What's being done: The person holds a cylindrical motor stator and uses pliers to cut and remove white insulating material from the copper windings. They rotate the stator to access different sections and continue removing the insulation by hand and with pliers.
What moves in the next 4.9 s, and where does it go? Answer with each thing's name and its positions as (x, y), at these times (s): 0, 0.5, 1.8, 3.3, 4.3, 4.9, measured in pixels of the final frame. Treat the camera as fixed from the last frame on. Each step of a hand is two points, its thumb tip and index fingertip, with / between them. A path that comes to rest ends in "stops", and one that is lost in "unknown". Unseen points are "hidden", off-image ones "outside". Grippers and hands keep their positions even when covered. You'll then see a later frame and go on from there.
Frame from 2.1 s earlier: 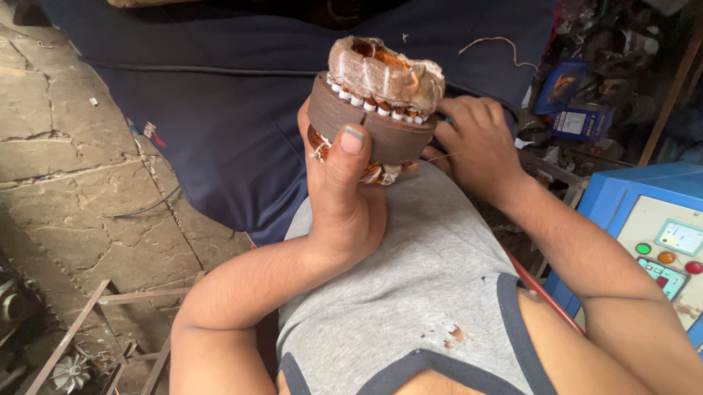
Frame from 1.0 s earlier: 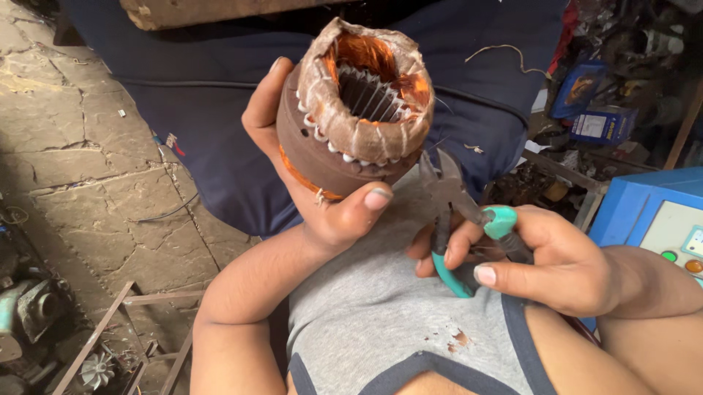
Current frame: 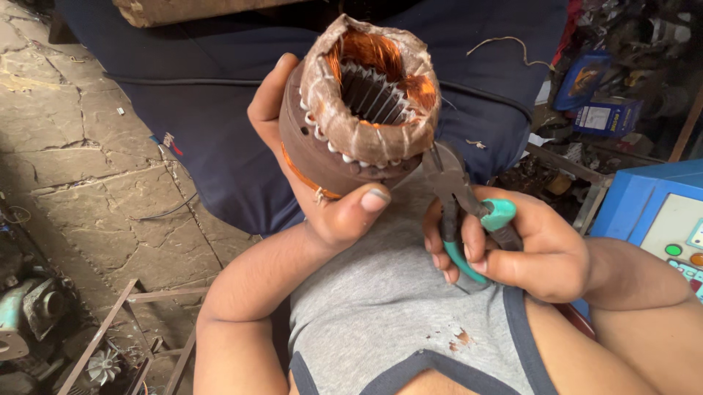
motor stator with copper windings: (358, 108) (366, 97) (396, 126) (393, 137) (397, 149) (388, 148)
teal-handled cutting pliers: (464, 208) (460, 191) (460, 207) stops
white insulation tape strip: (373, 132) (381, 103) (413, 140) (414, 146) (420, 160) (413, 164)
left hand: (376, 188)/(286, 71) (366, 170)/(313, 63) (383, 200)/(345, 78) (383, 209)/(344, 90) (386, 225)/(346, 95) (383, 228)/(330, 103)
right hand: (484, 263)/(483, 259) (469, 255)/(482, 248) (452, 256)/(471, 256) (455, 257)/(475, 253) (456, 261)/(475, 255) (460, 263)/(482, 258)

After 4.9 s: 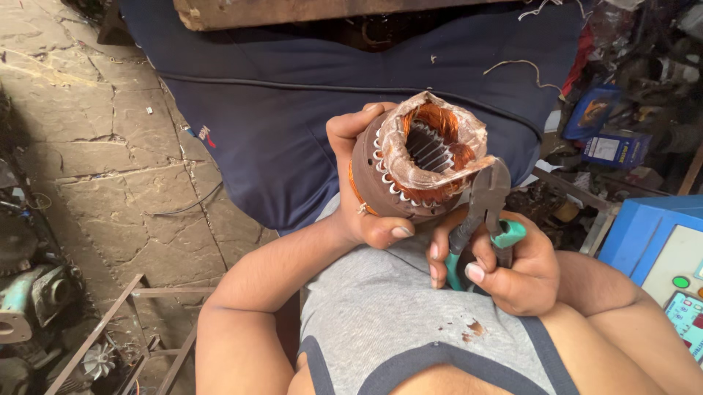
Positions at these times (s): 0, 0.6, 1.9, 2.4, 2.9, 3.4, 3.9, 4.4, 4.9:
motor stator with copper windings: (417, 157) outside outside outside outside outside outside outside outside
teal-handled cutting pliers: (481, 219) (437, 67) (392, 20) (392, 20) (405, 27) (413, 39) (405, 46) (418, 51) (424, 55)
white insulation tape strip: (439, 173) outside outside outside outside outside outside outside (366, 1)
left hand: (407, 229)/(369, 113) (378, 58)/outside outside outside outside outside outside outside outside
right hand: (475, 271)/(496, 268) (449, 136)/(454, 130) (425, 64)/(386, 34) (426, 59)/(410, 58) (449, 79)/(434, 58) (454, 80)/(402, 58) (433, 81)/(405, 74) (446, 94)/(438, 71) (454, 99)/(448, 77)

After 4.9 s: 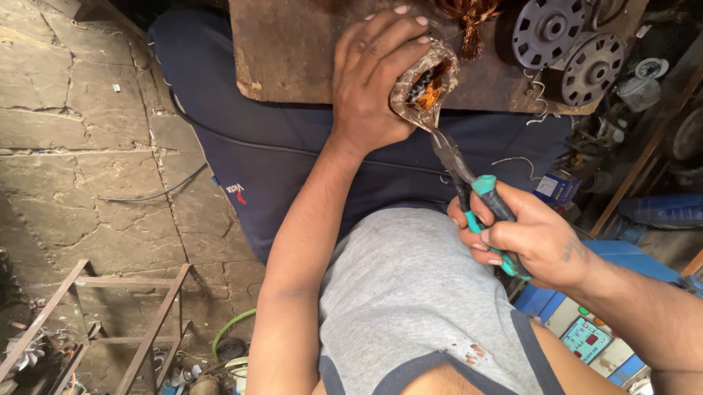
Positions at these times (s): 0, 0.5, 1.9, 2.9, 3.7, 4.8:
motor stator with copper windings: (422, 80) (422, 79) (403, 48) (387, 34) (381, 39) (381, 43)
teal-handled cutting pliers: (470, 192) (476, 194) (456, 203) stops
white insulation tape strip: (426, 121) (430, 122) (395, 85) (395, 50) (392, 54) (383, 32)
left hand: (446, 86)/(426, 46) (449, 87)/(427, 45) (426, 59)/outside (399, 78)/(387, 66) (396, 60)/(369, 76) (384, 67)/(348, 64)
right hand: (489, 241)/(488, 222) (493, 243)/(496, 226) (454, 160)/(461, 127) (423, 44)/(423, 47) (413, 67)/(428, 49) (422, 32)/(419, 24)

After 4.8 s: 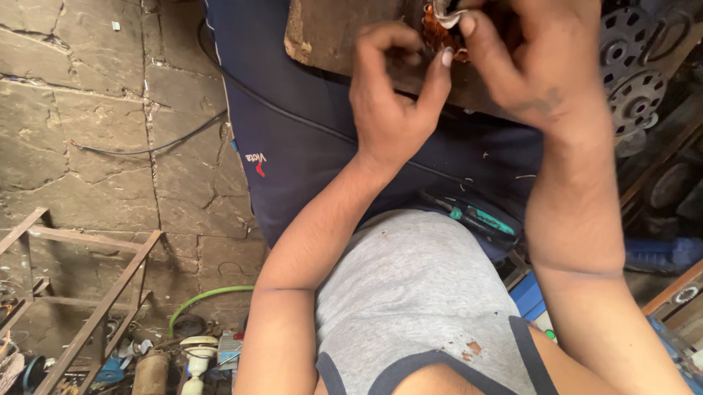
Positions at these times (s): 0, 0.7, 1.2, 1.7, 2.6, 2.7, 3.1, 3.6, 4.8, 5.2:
motor stator with copper windings: (445, 27) (433, 8) (446, 11) (453, 15) (462, 19) (459, 16) (462, 22) (465, 22) (483, 24) (485, 22)
white insulation tape strip: (448, 18) (450, 3) (470, 13) (487, 21) (505, 19) (508, 21) (499, 44) (497, 42) (507, 51) outside
left hand: (442, 52)/(409, 40) (433, 19)/(419, 30) (432, 20)/(419, 28) (429, 21)/(423, 18) (441, 25)/(416, 24) (452, 28)/(413, 18) (453, 3)/outside outside outside outside
right hand: (487, 26)/(487, 17) (464, 7)/(471, 1) outside outside outside/(543, 16) outside/(552, 20) outside/(512, 13) outside/(517, 1) outside outside

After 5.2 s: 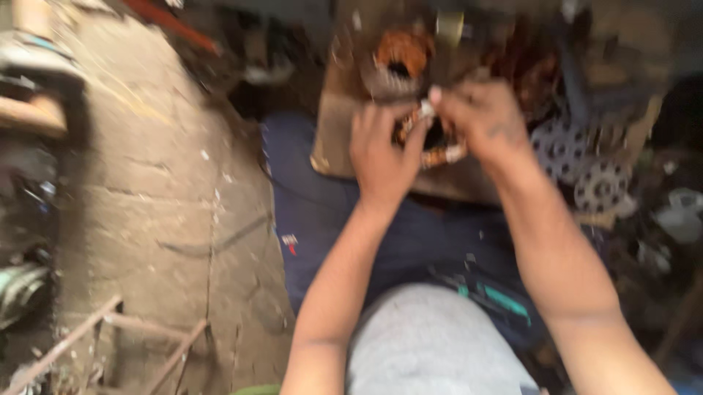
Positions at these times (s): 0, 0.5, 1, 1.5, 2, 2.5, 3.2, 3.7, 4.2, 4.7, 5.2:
motor stator with copper windings: (431, 134) (427, 129) (424, 129) (424, 126) (424, 127) (424, 127) (425, 125) (422, 126) stops
white insulation tape strip: (428, 112) (437, 101) (465, 96) (484, 105) (485, 136) (474, 157) (460, 173) (457, 180) (460, 160) (445, 175) (441, 218)
left hand: (423, 119)/(410, 109) (422, 116)/(408, 113) (415, 114)/(402, 110) (416, 113)/(403, 107) (415, 114)/(403, 107) (415, 112)/(403, 107) (415, 110)/(403, 104) stops
right hand: (435, 94)/(442, 117) (451, 80)/(455, 114) (489, 75)/(485, 109) (522, 93)/(503, 125) (517, 141)/(507, 167) (499, 184)/(494, 200) (475, 213)/(475, 226) (463, 221)/(454, 231) (503, 189)/(488, 177) (456, 165)/(456, 169) (458, 214)/(454, 220)

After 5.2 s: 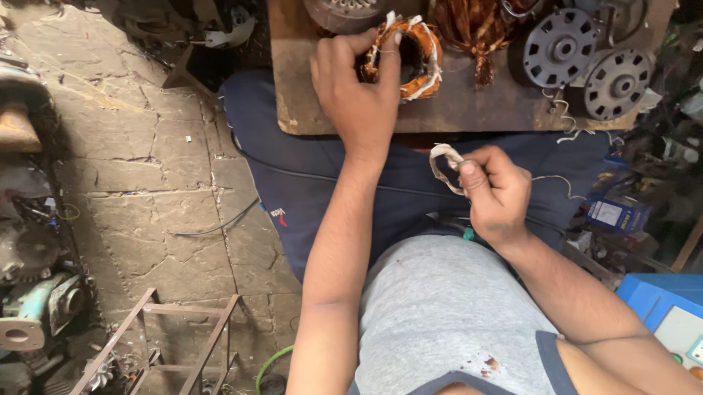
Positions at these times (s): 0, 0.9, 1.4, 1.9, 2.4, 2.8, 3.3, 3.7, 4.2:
motor stator with copper windings: (404, 59) (415, 77) (422, 73) (442, 85) (615, 183) (609, 158) (577, 153) (572, 155) (559, 147)
white insulation tape strip: (447, 168) (486, 226) hidden hidden hidden hidden hidden hidden hidden
left hand: (393, 39)/(375, 41) (399, 129)/(384, 118) (423, 113)/(374, 65) (464, 113)/(400, 59) (494, 155)/(616, 73) (532, 69)/(623, 93) (503, 80)/(584, 98) (505, 81)/(580, 99) (485, 87)/(563, 93)
right hand: (466, 160)/(462, 167) (510, 221)/(505, 207) outside (695, 175)/(691, 169) (683, 244)/(684, 234) outside (678, 176)/(677, 181) (686, 172)/(672, 175) (636, 167)/(663, 164)

